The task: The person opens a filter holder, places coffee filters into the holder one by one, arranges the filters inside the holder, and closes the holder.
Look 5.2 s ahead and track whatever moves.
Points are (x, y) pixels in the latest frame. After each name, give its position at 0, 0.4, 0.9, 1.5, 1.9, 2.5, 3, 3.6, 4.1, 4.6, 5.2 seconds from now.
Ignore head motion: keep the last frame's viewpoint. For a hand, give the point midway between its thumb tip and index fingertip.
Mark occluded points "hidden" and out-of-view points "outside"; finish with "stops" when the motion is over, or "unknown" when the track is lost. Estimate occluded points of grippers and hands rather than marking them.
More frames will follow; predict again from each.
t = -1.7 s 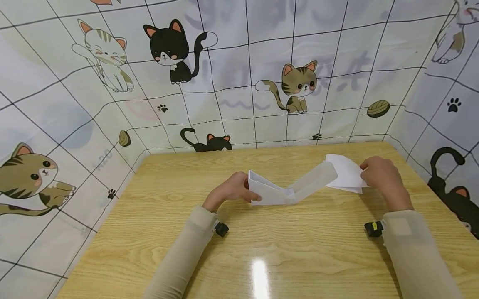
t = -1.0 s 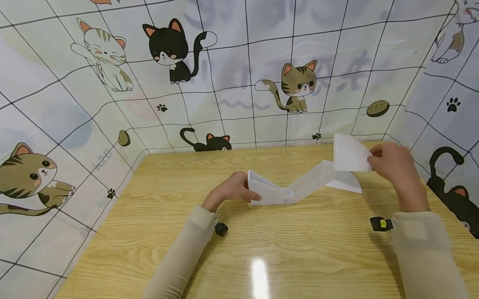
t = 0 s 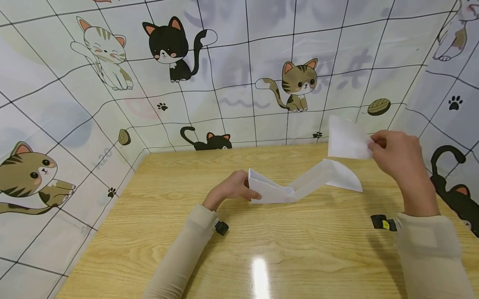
white paper coffee filter: (347, 140) (341, 138) (334, 137) (321, 138) (302, 143) (272, 164) (267, 169) (265, 173) (266, 173) (266, 176) (266, 182)
right hand: (374, 141) (369, 138) (362, 137) (349, 140) (328, 146) (297, 165) (290, 170) (286, 175) (285, 176) stops

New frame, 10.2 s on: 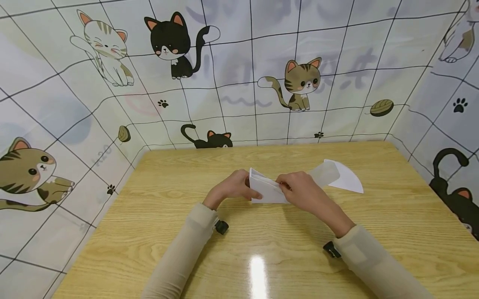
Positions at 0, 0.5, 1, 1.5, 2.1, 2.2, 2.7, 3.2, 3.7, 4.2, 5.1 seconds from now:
right hand: (280, 186) (280, 187) (281, 188) (283, 189) (288, 182) (289, 180) (298, 169) (317, 155) (338, 146) (351, 147) (358, 178)

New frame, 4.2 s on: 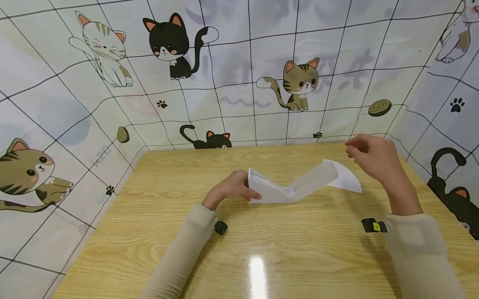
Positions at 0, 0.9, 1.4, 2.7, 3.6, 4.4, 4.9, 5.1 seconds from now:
white paper coffee filter: (344, 178) (339, 175) (341, 175) hidden (343, 162) (343, 154) (342, 151) (341, 150)
right hand: (350, 147) (356, 178) (357, 179) unknown

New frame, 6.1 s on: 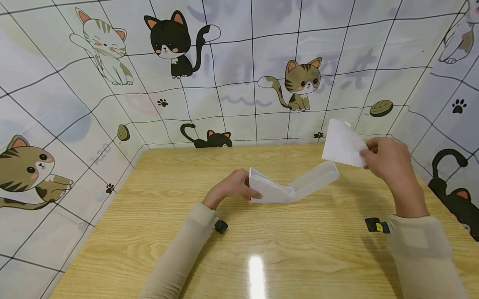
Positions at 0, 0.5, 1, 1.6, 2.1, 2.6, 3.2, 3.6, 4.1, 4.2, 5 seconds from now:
white paper coffee filter: (342, 145) (342, 141) (338, 139) (334, 137) (330, 137) (320, 141) (310, 144) (303, 149) (300, 150) (299, 150) (286, 160)
right hand: (367, 150) (367, 146) (364, 144) (360, 141) (356, 142) (347, 145) (336, 148) (327, 152) (324, 154) (323, 154) (309, 161)

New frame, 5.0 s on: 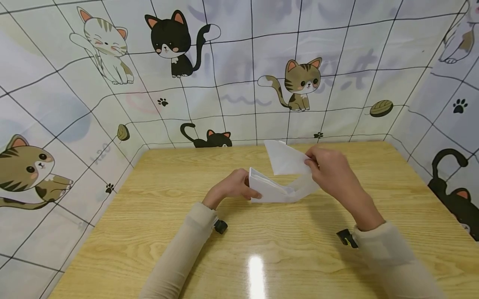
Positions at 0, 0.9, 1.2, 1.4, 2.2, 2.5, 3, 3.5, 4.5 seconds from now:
white paper coffee filter: (286, 159) (271, 167) (268, 171) (268, 173) (266, 172) (266, 172) (266, 173) (266, 174) (265, 177)
right hand: (309, 161) (294, 168) (290, 172) (289, 173) (287, 176) (286, 175) (284, 176) stops

